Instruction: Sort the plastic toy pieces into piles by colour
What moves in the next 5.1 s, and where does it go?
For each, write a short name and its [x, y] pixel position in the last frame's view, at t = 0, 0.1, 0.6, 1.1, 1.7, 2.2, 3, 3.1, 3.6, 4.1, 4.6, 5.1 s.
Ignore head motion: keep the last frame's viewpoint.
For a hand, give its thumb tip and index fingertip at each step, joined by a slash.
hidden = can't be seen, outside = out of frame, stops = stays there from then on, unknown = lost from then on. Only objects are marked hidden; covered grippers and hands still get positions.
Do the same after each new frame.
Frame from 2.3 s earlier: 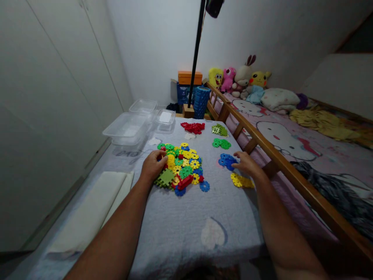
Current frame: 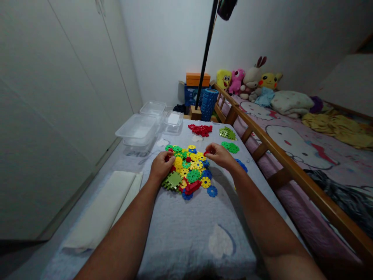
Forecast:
small red connector: [206, 153] [204, 148] [202, 136] [200, 135] hidden hidden hidden hidden hidden hidden hidden hidden
small red connector: [188, 159] [188, 159] [188, 159] [188, 159] [188, 160] [197, 144] [212, 132] [212, 133] hidden hidden hidden hidden
long red toy piece: [193, 187] [193, 187] [193, 187] [193, 187] [193, 187] [193, 187] [193, 187] [193, 187] [193, 187] [191, 188] [185, 170] [201, 138]
left hand: [175, 158]/[174, 156] [174, 157]/[174, 156] [172, 154]/[172, 154] [172, 154]/[172, 155] [169, 152]/[170, 154] [164, 149]/[169, 153] [167, 151]/[169, 154] stops
right hand: [206, 156]/[205, 152] [204, 150]/[205, 148] [202, 139]/[204, 136] [202, 138]/[201, 136] [191, 162]/[189, 159] [199, 147]/[198, 145] [211, 136]/[210, 134] [211, 137]/[209, 134] [201, 148]/[201, 147] [198, 186]/[197, 187] [190, 169]/[191, 169] [199, 139]/[202, 139]

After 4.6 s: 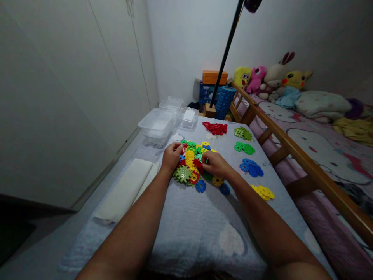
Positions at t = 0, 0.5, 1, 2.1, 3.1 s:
long red toy piece: [198, 166] [215, 136] hidden hidden hidden
right hand: [203, 165]/[204, 165] [214, 137]/[217, 137] unknown

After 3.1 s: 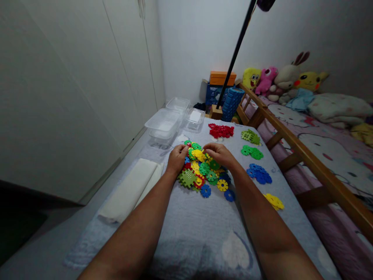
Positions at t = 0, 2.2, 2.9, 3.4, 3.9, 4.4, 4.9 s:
olive green square toothed piece: [188, 178] [217, 153] [217, 151] [215, 151] [230, 141] [253, 139] [252, 137]
red square toothed piece: hidden [208, 154] [207, 156] [195, 164] [191, 170] stops
left hand: [188, 147]/[190, 151] [191, 147]/[193, 148] [191, 149]/[193, 151] [192, 149]/[194, 152] [198, 156]/[199, 154] [201, 160]/[202, 158] [201, 160]/[200, 162]
right hand: [206, 151]/[202, 152] [211, 152]/[211, 149] [217, 148]/[216, 151] [216, 146]/[217, 148] [231, 139]/[233, 142] [252, 140]/[259, 138] unknown

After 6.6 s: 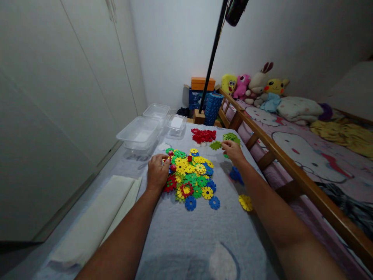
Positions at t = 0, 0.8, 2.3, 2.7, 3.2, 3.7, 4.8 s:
small red cube connector: [189, 159] [189, 159] [191, 155] [207, 142] [206, 142] hidden hidden

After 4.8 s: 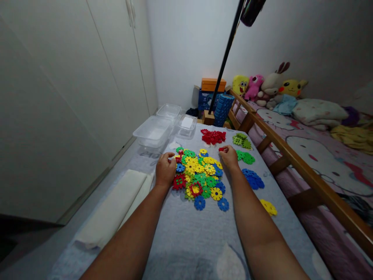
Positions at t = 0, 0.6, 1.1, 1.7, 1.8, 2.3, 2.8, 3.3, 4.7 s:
small red connector: [222, 149] [216, 145] [215, 144] hidden hidden hidden hidden hidden hidden
small red connector: hidden hidden hidden hidden hidden hidden hidden [209, 149] [220, 144]
right hand: [221, 152]/[221, 149] [220, 153]/[217, 145] [217, 153]/[215, 146] [216, 159]/[213, 158] [214, 161]/[212, 161] [206, 164]/[206, 163] [208, 167]/[207, 165] [212, 154]/[206, 152] [219, 146]/[217, 146]

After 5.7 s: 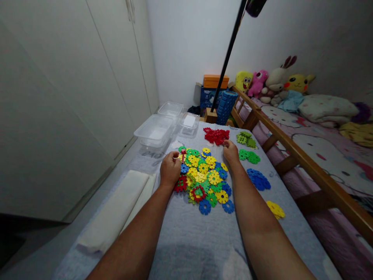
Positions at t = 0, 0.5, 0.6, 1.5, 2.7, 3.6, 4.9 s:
small red connector: [184, 152] [184, 152] [184, 152] [189, 153] [226, 144] [225, 143] hidden
small red peg piece: [184, 159] [184, 159] [184, 159] [184, 159] [184, 159] [184, 159] [215, 136]
right hand: [225, 148]/[222, 142] [206, 147]/[201, 144] [197, 151]/[191, 149] [188, 153]/[186, 154] [227, 147]/[226, 142] [226, 148]/[223, 141] [213, 139]/[212, 137]

